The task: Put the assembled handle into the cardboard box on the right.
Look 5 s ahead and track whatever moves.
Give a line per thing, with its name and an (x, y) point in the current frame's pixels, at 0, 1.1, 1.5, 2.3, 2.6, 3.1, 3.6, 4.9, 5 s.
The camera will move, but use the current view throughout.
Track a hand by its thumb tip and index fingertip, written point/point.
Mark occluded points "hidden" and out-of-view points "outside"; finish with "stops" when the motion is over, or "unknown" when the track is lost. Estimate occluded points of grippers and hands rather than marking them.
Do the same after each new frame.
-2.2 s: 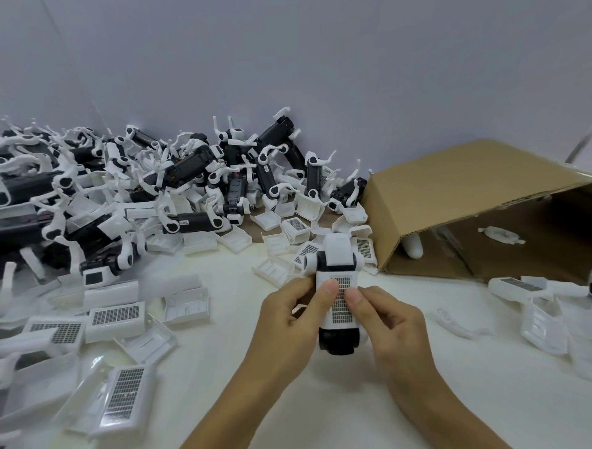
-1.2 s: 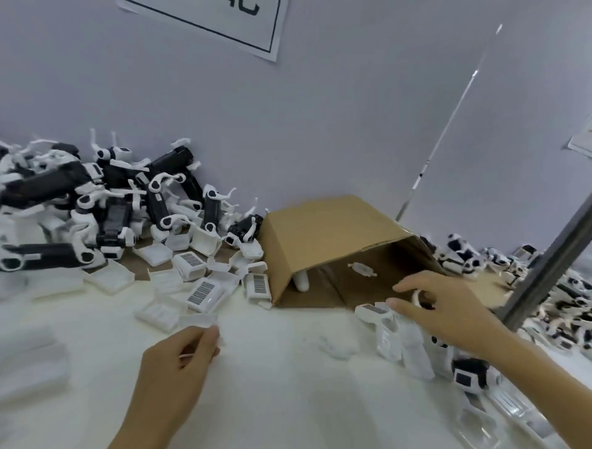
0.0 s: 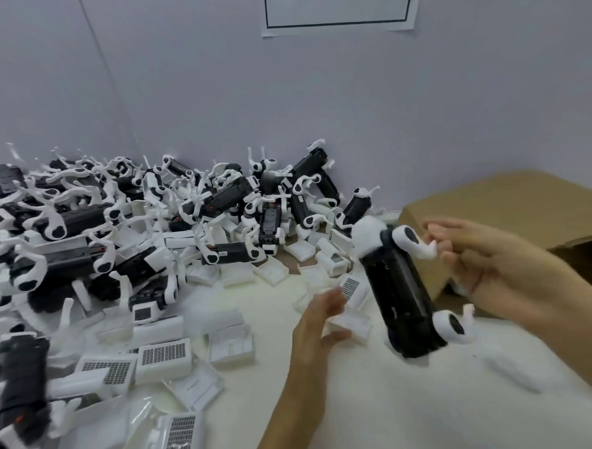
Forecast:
black handle part with white legs: (400, 292) (410, 343) (425, 361) (410, 347) (387, 331) (398, 341) (397, 340) (439, 360) (442, 359)
left hand: (325, 293)/(350, 291) (453, 367)/(425, 334) (379, 365)/(403, 322) (433, 365)/(405, 329) (362, 314)/(404, 317) (377, 323)/(422, 336) (363, 321)/(411, 330) (253, 355)/(255, 312) (271, 341)/(276, 305)
right hand: (438, 234)/(423, 228) (397, 408)/(407, 338) (408, 409)/(444, 315) (582, 368)/(458, 317) (393, 427)/(405, 366) (399, 412)/(417, 396) (399, 418)/(413, 386) (458, 356)/(428, 343) (463, 358)/(433, 342)

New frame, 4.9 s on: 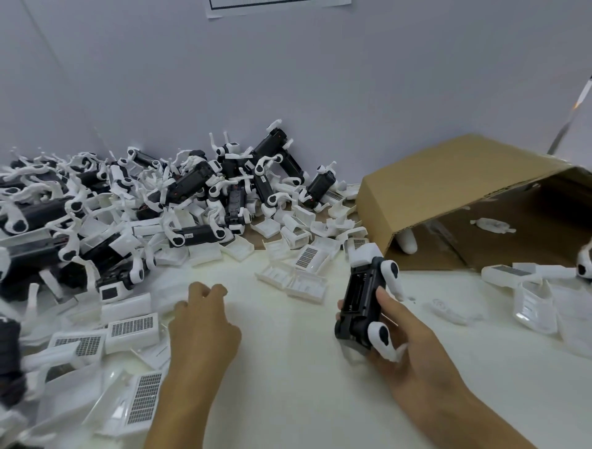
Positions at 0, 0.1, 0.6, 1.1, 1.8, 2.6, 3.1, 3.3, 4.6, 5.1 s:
black handle part with white legs: (364, 301) (365, 300) (343, 317) (351, 309) (347, 299) (354, 298) (358, 302) (367, 309) hidden hidden
white shell with grille: hidden hidden (342, 307) (343, 312) (334, 298) (342, 295) (359, 315) (372, 317) hidden hidden
left hand: (217, 322)/(219, 284) (232, 308)/(236, 275) (322, 285)/(326, 282) (359, 315)/(347, 286) (348, 295)/(349, 272) (355, 291)/(348, 296) (393, 340)/(362, 281) (370, 310)/(370, 283) unknown
right hand: (378, 295)/(356, 289) (381, 296)/(360, 287) (346, 323)/(334, 298) (341, 318)/(347, 294) (340, 323)/(333, 298) (362, 304)/(346, 278) (367, 300)/(346, 287) (382, 296)/(358, 285) unknown

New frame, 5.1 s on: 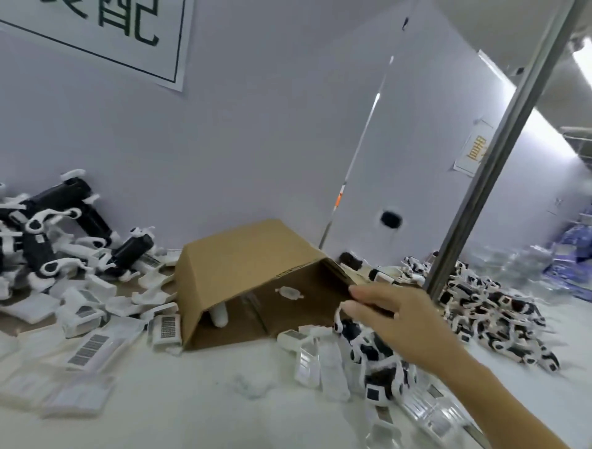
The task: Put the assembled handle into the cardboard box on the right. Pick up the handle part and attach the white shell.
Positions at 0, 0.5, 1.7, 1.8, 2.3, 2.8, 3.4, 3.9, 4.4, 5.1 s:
black handle part with white legs: hidden hidden (157, 443) (157, 440) (66, 418) (92, 429) (90, 436) (92, 426) (86, 435) (138, 427)

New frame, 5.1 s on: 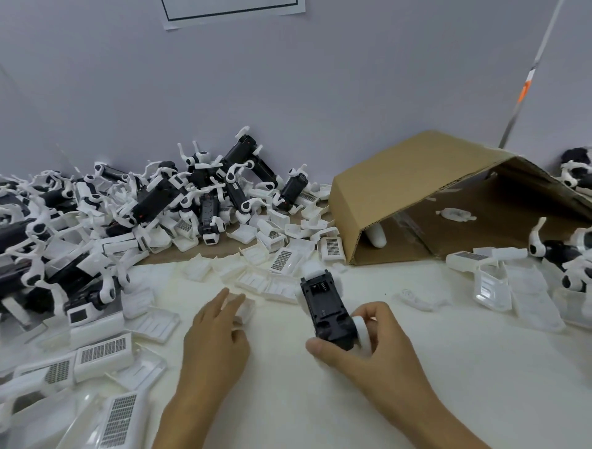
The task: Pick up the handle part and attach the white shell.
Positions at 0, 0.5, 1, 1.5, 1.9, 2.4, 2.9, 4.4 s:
black handle part with white legs: (328, 310) (328, 310) (329, 311) (327, 321) (331, 318) (324, 321) (328, 313) (341, 316)
white shell with grille: (240, 310) (285, 305) (308, 314) (324, 326) (299, 323) (299, 322) (313, 311) (342, 322)
left hand: (229, 330)/(240, 293) (277, 299)/(289, 278) (316, 317)/(311, 285) (318, 298)/(335, 297) (314, 325)/(304, 322) (329, 331)/(282, 301) (324, 314)/(309, 276) (335, 333)/(329, 296)
right hand: (312, 350)/(346, 324) (331, 330)/(332, 320) (324, 330)/(318, 301) (314, 343)/(319, 310) (312, 338)/(327, 309) (306, 343)/(312, 304) (331, 320)/(322, 293) (338, 319)/(324, 301)

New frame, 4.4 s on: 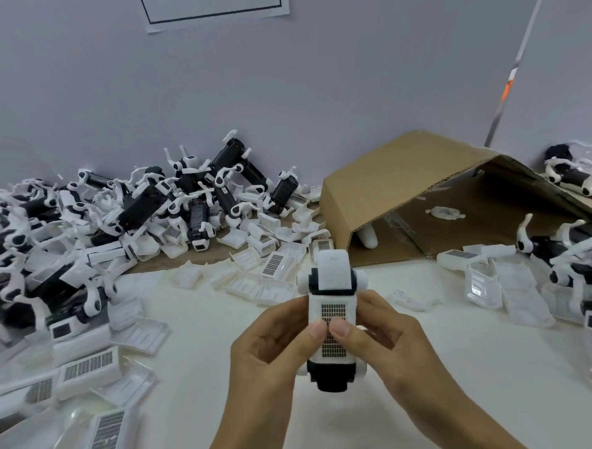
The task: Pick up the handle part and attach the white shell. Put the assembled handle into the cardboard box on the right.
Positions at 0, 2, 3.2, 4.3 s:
black handle part with white legs: (142, 207) (355, 289) (324, 280) (362, 318)
left hand: (326, 340)/(320, 301) (291, 264)/(311, 258) (348, 300)/(316, 280) (361, 331)/(366, 309)
right hand: (329, 325)/(314, 307) (346, 340)/(352, 290) (391, 279)/(386, 255) (392, 270)/(355, 282)

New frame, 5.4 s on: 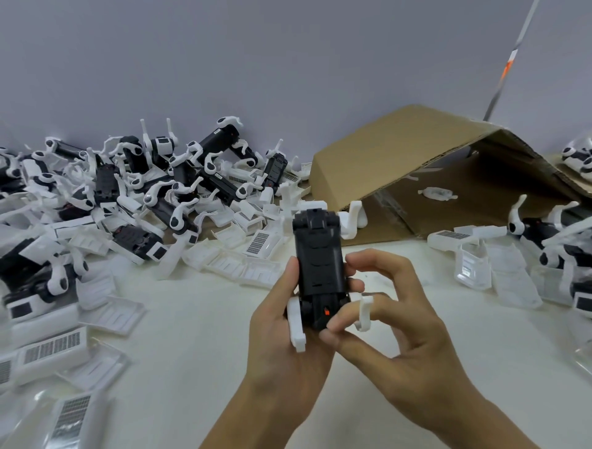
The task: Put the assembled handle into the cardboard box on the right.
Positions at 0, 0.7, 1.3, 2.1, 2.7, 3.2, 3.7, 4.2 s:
black handle part with white legs: (320, 268) (318, 267) (336, 280) (344, 282) (355, 273) (342, 281) (363, 282) (357, 274)
white shell with grille: (261, 272) (261, 272) (291, 265) (332, 256) (332, 266) (332, 278) (361, 285) (354, 279)
left hand: (299, 264)/(355, 266) (294, 264)/(348, 265) (293, 271)/(317, 248) (299, 265)/(321, 233) (341, 264)/(340, 262) (357, 281)/(341, 273) (365, 304)/(352, 263) (363, 293)/(350, 257)
right hand: (320, 341)/(328, 325) (315, 338)/(321, 317) (333, 302)/(331, 267) (354, 294)/(332, 282) (355, 292)/(341, 280) (356, 292)/(329, 276) (380, 275)/(357, 267) (372, 276)/(353, 258)

